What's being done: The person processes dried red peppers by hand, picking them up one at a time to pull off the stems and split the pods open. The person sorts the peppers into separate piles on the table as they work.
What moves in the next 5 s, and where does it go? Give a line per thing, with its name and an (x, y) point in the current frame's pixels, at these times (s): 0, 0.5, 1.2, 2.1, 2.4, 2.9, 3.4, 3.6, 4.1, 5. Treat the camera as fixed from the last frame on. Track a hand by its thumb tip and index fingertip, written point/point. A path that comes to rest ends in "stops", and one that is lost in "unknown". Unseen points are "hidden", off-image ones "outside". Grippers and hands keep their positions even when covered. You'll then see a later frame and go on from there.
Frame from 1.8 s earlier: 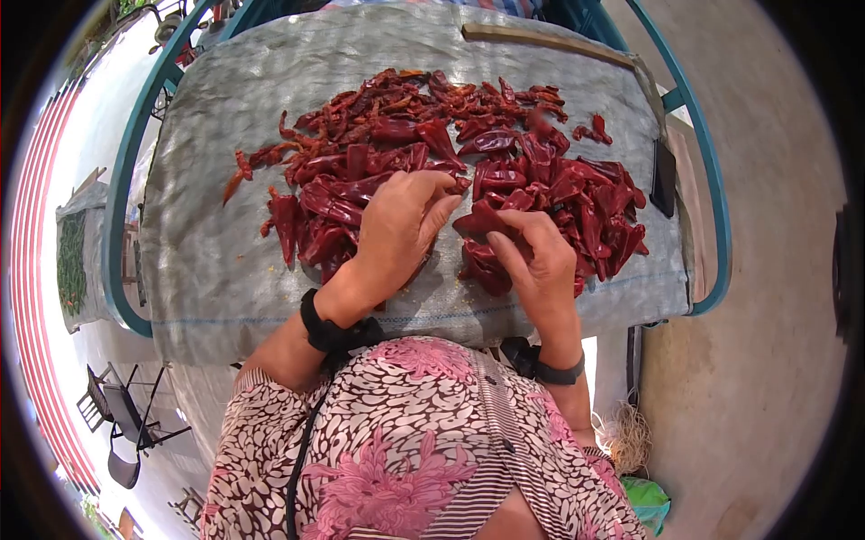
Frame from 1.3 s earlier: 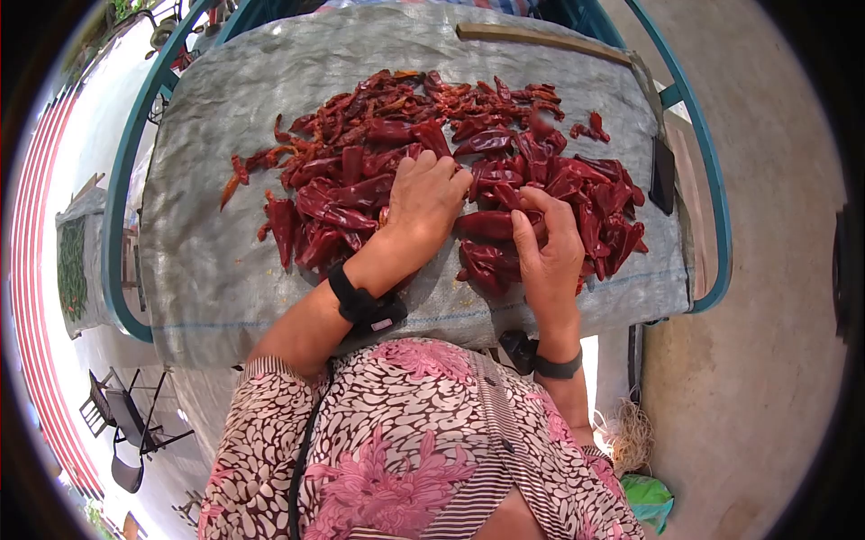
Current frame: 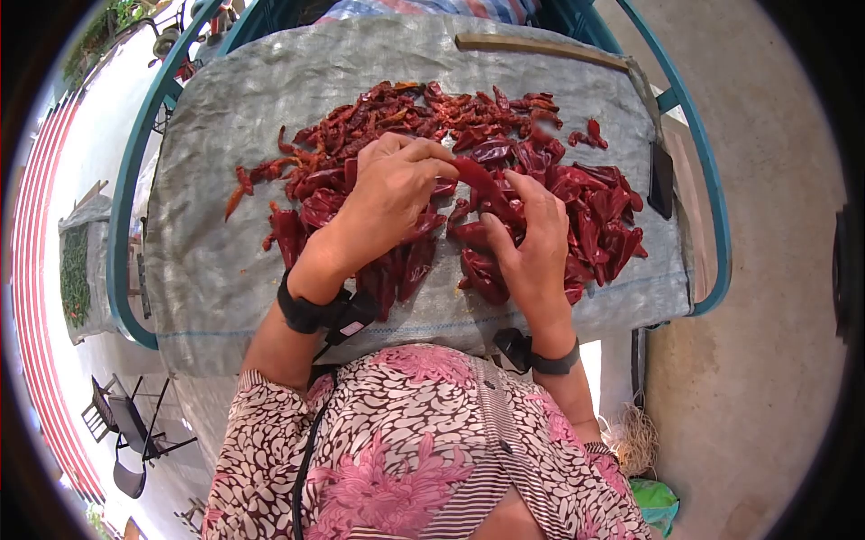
dark red dried pepper: (390, 146) (390, 146) (390, 146) (427, 189) (449, 216) (453, 217) hidden hidden hidden hidden
left hand: (433, 182)/(450, 175) (433, 197)/(432, 172) (414, 200)/(413, 185) (384, 183)/(409, 159) (406, 189)/(409, 170) (425, 190)/(415, 171) (427, 208)/(424, 191) (425, 249)/(423, 238) (390, 191)/(378, 172) (401, 251)/(408, 227)
right hand: (496, 212)/(511, 176) (509, 201)/(527, 172) (484, 209)/(495, 186) (465, 228)/(481, 188) (474, 226)/(481, 204) (480, 216)/(493, 190) (477, 224)/(491, 195) (455, 241)/(462, 213) (489, 205)/(499, 180) (486, 208)/(501, 181)

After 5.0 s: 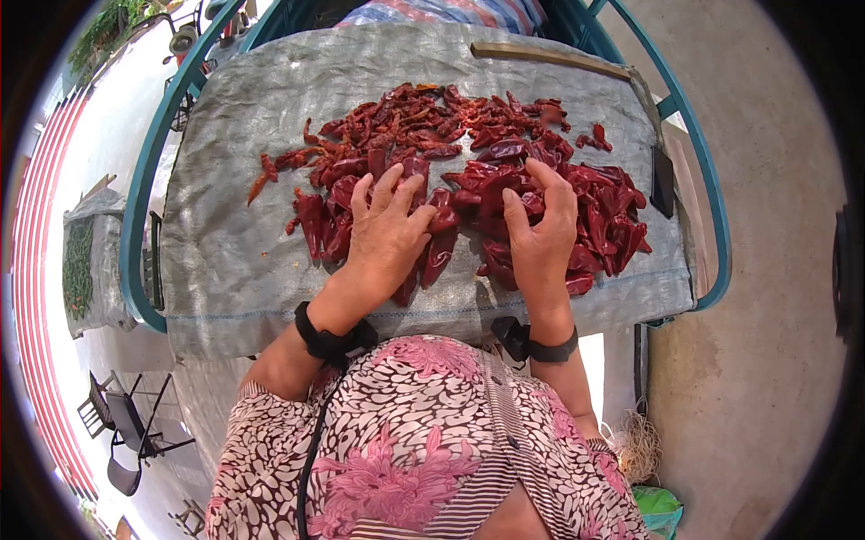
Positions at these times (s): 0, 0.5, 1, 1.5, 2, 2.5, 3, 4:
red dried pepper with orange patch: hidden (459, 213) (514, 171) stops
tapered dark red dried pepper: (438, 254) (438, 254) (438, 254) (438, 254) (450, 258) (435, 200) hidden hidden
left hand: (423, 237)/(431, 213) (427, 224)/(429, 206) (420, 212)/(421, 200) (432, 237)/(427, 211) (444, 240)/(436, 230) (425, 206)/(425, 186) (431, 197)/(434, 186) (400, 231)/(401, 201)
right hand: (506, 193)/(521, 167) (472, 232)/(470, 207) (496, 210)/(512, 173) (494, 206)/(499, 176) (471, 227)/(474, 202) (494, 193)/(505, 161) (483, 209)/(490, 178) (472, 220)/(470, 205)

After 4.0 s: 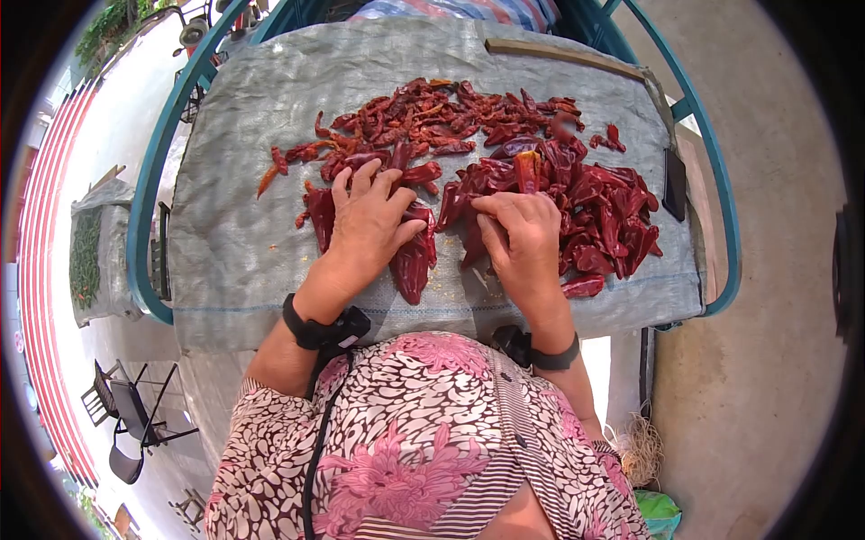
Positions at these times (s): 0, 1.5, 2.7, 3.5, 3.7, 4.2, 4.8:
long dark red dried pepper: (409, 270) (409, 270) (409, 270) (409, 270) (425, 279) (437, 258) (448, 166)
left hand: (411, 227)/(413, 197) (430, 221)/(451, 196) (429, 240)/(443, 221) (397, 249)/(413, 238) (403, 263)/(425, 252) (409, 253)/(426, 228) (414, 236)/(420, 220)
right hand: (484, 219)/(482, 204) (475, 213)/(487, 178) (467, 204)/(486, 168) (462, 231)/(463, 203) (454, 242)/(452, 218) (446, 255)/(443, 228) (462, 233)/(463, 202)

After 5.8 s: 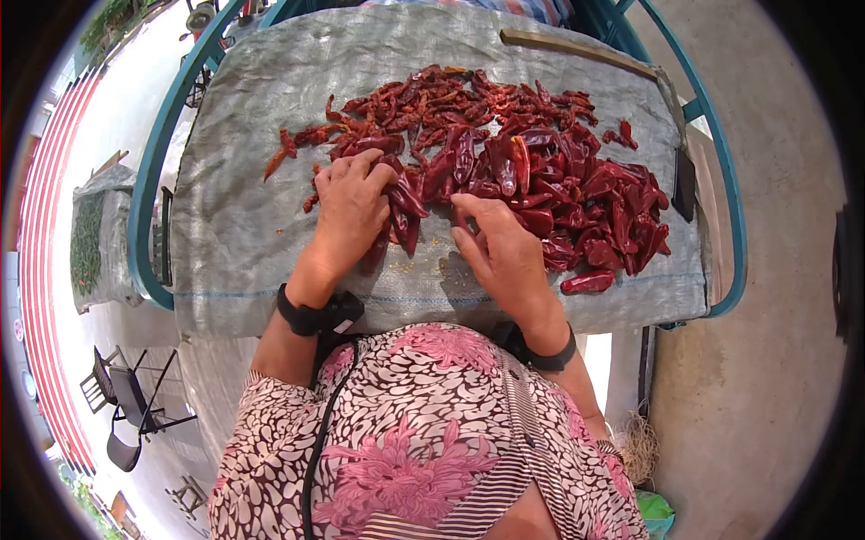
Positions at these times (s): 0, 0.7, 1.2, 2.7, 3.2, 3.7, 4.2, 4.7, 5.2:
slender red dried pepper: hidden hidden hidden (429, 206) (436, 163) (436, 163) hidden hidden hidden
orange-red dried pepper: hidden hidden hidden hidden hidden hidden (381, 237) (432, 181) (427, 177)
left hand: (379, 198)/(393, 177) (415, 212)/(402, 167) (423, 209)/(416, 172) (392, 206)/(385, 197) (371, 216)/(354, 210) (361, 224)/(360, 203) (398, 251)/(394, 231) (373, 191)/(350, 167) (406, 206)/(397, 207)
right hand: (457, 234)/(459, 197) (493, 203)/(507, 169) (473, 218)/(478, 180) (452, 234)/(452, 199) (454, 234)/(451, 200) (445, 236)/(458, 185) (423, 266)/(427, 208) (441, 243)/(450, 193) (429, 257)/(429, 224)

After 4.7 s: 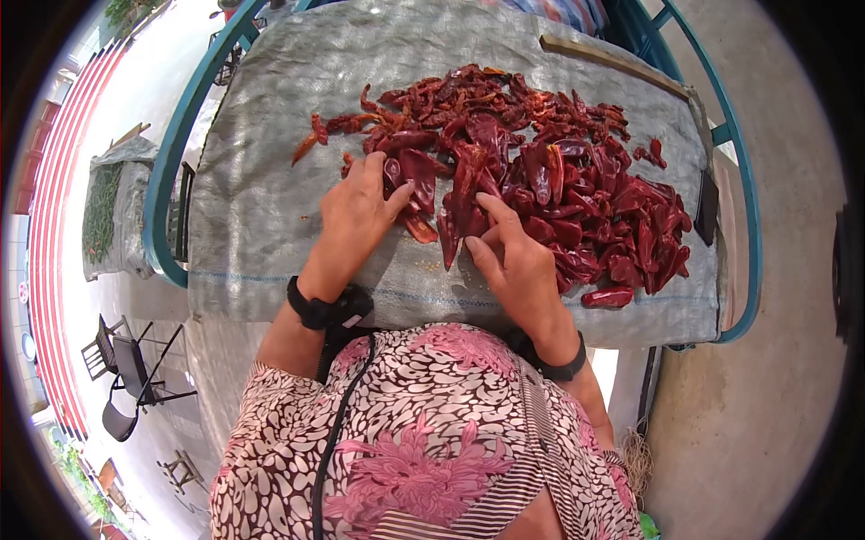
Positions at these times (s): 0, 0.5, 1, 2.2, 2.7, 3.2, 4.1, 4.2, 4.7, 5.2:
wide flat red dried pepper: (419, 178) (419, 178) (418, 194) (462, 228) (469, 184) (470, 186) hidden hidden hidden hidden
smooth dark red dried pepper: (409, 140) (409, 140) (409, 140) (409, 140) (410, 149) (401, 154) (406, 184) (402, 183) (395, 173) hidden
left hand: (404, 185)/(382, 159) (440, 204)/(430, 204) (410, 186)/(412, 168) (448, 213)/(436, 201) (395, 164)/(392, 144) (382, 171)/(362, 156) (388, 208)/(381, 213) (384, 209)/(381, 205) (387, 205)/(370, 178) (386, 200)/(361, 173)
right hand: (470, 245)/(484, 195) (457, 258)/(460, 224) (476, 236)/(485, 205) (459, 246)/(474, 199) (469, 244)/(474, 204) (494, 223)/(500, 189) (472, 191)/(469, 163) (456, 200)/(458, 184) (463, 232)/(462, 195) (481, 267)/(494, 252)

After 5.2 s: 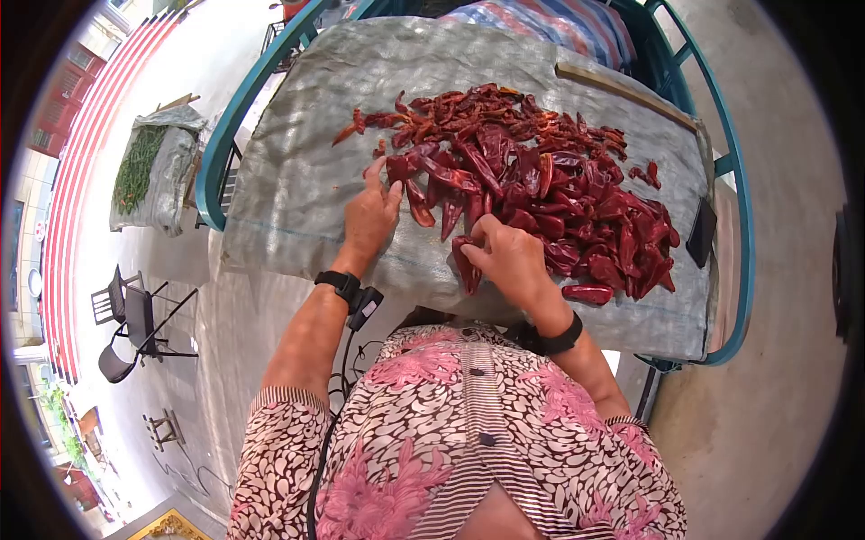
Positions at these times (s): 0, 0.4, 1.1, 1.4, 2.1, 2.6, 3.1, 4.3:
left hand: (398, 184)/(381, 159) (399, 182)/(380, 158) (406, 198)/(395, 188) (406, 195)/(395, 177) stops
right hand: (468, 247)/(481, 236) (491, 190)/(497, 167) (480, 226)/(463, 217) (481, 228)/(464, 221) (481, 199)/(476, 179) (493, 181)/(490, 167) (493, 211)/(478, 204) (488, 166)/(489, 151)

